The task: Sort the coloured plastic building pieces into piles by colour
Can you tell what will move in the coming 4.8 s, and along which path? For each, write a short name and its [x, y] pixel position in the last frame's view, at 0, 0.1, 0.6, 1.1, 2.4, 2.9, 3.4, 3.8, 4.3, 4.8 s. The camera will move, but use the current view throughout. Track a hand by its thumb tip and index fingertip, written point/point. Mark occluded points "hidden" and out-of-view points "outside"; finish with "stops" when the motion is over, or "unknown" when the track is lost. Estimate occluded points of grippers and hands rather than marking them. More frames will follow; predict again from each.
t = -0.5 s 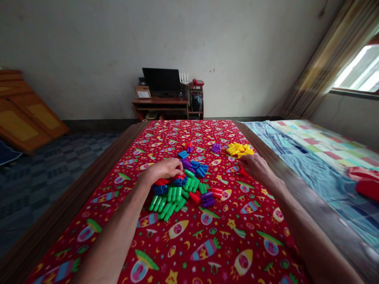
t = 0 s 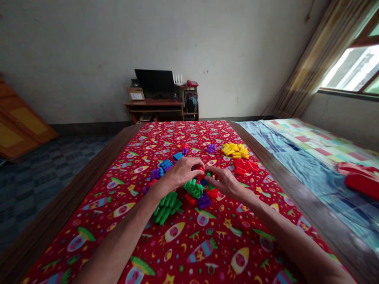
red building piece: [153, 183] [153, 183] hidden hidden [168, 186] [192, 177] [243, 165] hidden hidden hidden
red building piece: [212, 193] [212, 193] [212, 193] [212, 193] [212, 193] [212, 193] [212, 193] [212, 193] [232, 174] hidden
red building piece: [190, 199] [190, 199] [190, 199] [190, 199] [190, 199] [190, 199] [190, 199] [190, 199] [192, 201] [201, 184]
left hand: [202, 172]/[203, 173] [201, 171]/[203, 172] [198, 163]/[196, 163] [196, 162]/[197, 161] [168, 186]/[172, 176] [197, 174]/[195, 166] [203, 183]/[205, 176] [193, 182]/[197, 176] [191, 194]/[197, 191] [202, 179]/[201, 180]
right hand: [204, 178]/[202, 175] [205, 177]/[201, 174] [201, 172]/[198, 167] [202, 170]/[199, 164] [226, 174]/[226, 177] [203, 183]/[198, 174] [246, 169]/[240, 167] [227, 175]/[224, 177] [231, 179]/[228, 177] unknown

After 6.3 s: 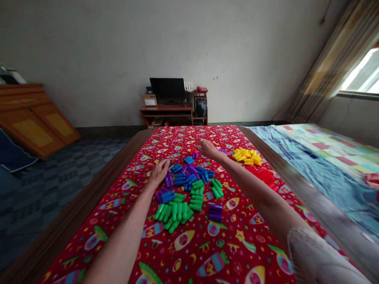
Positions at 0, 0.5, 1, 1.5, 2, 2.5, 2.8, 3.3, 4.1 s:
red building piece: [193, 152] [191, 155] [217, 155] [228, 154] hidden hidden hidden hidden hidden
left hand: [170, 161]/[173, 162] [180, 162]/[182, 161] [197, 168]/[195, 172] [205, 171]/[201, 174] [180, 162]/[175, 167] [176, 164]/[177, 160] [176, 164]/[177, 161] [176, 164]/[177, 163] [173, 162]/[178, 162]
right hand: [197, 149]/[199, 152] [189, 157]/[193, 157] [215, 160]/[219, 162] [229, 158]/[230, 160] [269, 163]/[263, 160] [258, 163]/[261, 170] [260, 161]/[270, 172] [260, 161]/[272, 172] [189, 172]/[183, 171]

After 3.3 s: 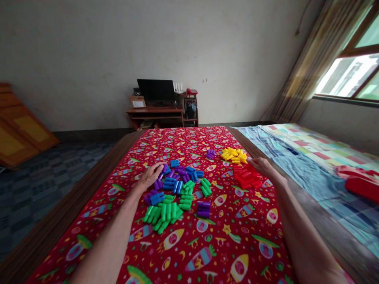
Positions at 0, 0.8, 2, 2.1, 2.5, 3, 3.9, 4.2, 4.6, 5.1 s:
purple building piece: hidden hidden [187, 172] [187, 172] [193, 158] hidden hidden hidden hidden hidden
purple building piece: hidden [164, 174] [164, 174] [164, 174] [164, 174] [164, 174] [204, 154] [205, 157] [205, 157] hidden
right hand: [245, 159]/[256, 169] [178, 173]/[172, 172] [192, 161]/[191, 162] [185, 173]/[185, 171] [192, 161]/[192, 163] [191, 155]/[189, 157] [203, 156]/[200, 153] [210, 149]/[209, 146] [209, 149]/[207, 149] [184, 159]/[180, 160]

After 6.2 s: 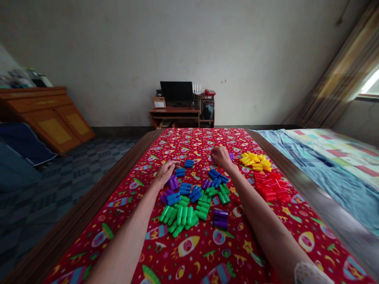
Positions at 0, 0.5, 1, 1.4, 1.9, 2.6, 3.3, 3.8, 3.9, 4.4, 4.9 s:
purple building piece: [202, 168] [214, 155] [214, 155] hidden hidden hidden hidden hidden hidden hidden hidden
purple building piece: [174, 183] [174, 183] [196, 167] [212, 155] [214, 155] hidden hidden hidden hidden hidden hidden
purple building piece: hidden hidden [176, 179] [176, 179] [176, 179] [188, 168] hidden hidden hidden hidden hidden
purple building piece: [166, 196] [166, 196] [166, 196] [166, 196] [166, 196] [166, 196] [166, 196] [169, 194] [171, 187] [220, 154] hidden
left hand: [176, 164]/[180, 163] [172, 161]/[176, 159] [169, 158]/[171, 158] stops
right hand: [214, 154]/[210, 154] [180, 174]/[178, 174] unknown

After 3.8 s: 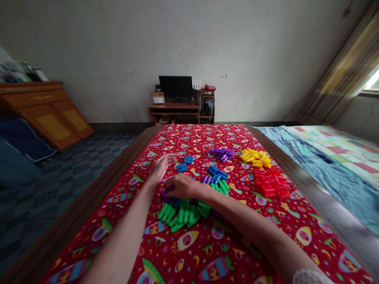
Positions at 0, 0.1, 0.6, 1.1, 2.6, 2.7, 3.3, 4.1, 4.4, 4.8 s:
purple three-tube piece: [217, 215] [217, 215] [217, 215] [217, 215] [217, 215] [217, 215] [217, 215] [222, 159] [225, 149] hidden
purple building piece: [168, 190] [169, 184] [219, 151] hidden hidden hidden hidden hidden hidden hidden
purple building piece: [207, 180] [207, 180] [207, 180] [207, 180] [204, 181] [204, 177] [230, 159] hidden hidden hidden
left hand: [169, 156]/[171, 157] [169, 156]/[171, 156] [169, 156]/[172, 156] [169, 156]/[172, 156] [171, 157]/[172, 156] [171, 158]/[172, 156] [171, 159]/[173, 157] [171, 159]/[173, 156] [171, 159]/[173, 157] [182, 159]/[185, 154]
right hand: [168, 193]/[163, 190] [170, 187]/[165, 184] [220, 151]/[216, 150] [212, 157]/[209, 161] [210, 182]/[203, 182] [208, 179]/[203, 174] [231, 159]/[232, 160] [223, 163]/[222, 162] [225, 149]/[224, 150] [215, 168]/[211, 165]

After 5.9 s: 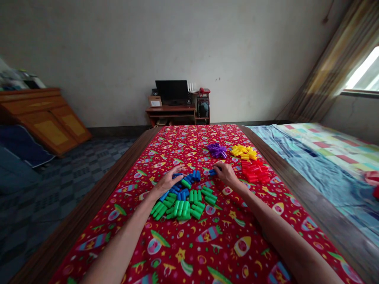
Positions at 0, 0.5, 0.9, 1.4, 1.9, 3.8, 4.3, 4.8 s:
blue building piece: [213, 172] [222, 167] [222, 167] hidden hidden hidden hidden hidden
blue building piece: [196, 175] [192, 176] [203, 167] [218, 164] [218, 162] hidden hidden hidden
blue building piece: hidden hidden [179, 176] [179, 176] [179, 177] [220, 167] [220, 164] hidden
blue building piece: hidden hidden [189, 178] [189, 178] [189, 178] [189, 178] [201, 181] hidden
left hand: [185, 176]/[186, 167] [177, 172]/[182, 165] [175, 172]/[180, 166] [173, 171]/[176, 167] stops
right hand: [214, 168]/[211, 169] [194, 180]/[188, 175] [202, 169]/[198, 169] [217, 163]/[218, 164] [179, 182]/[176, 177] [222, 170]/[216, 168] [204, 180]/[198, 181] [205, 170]/[203, 172]

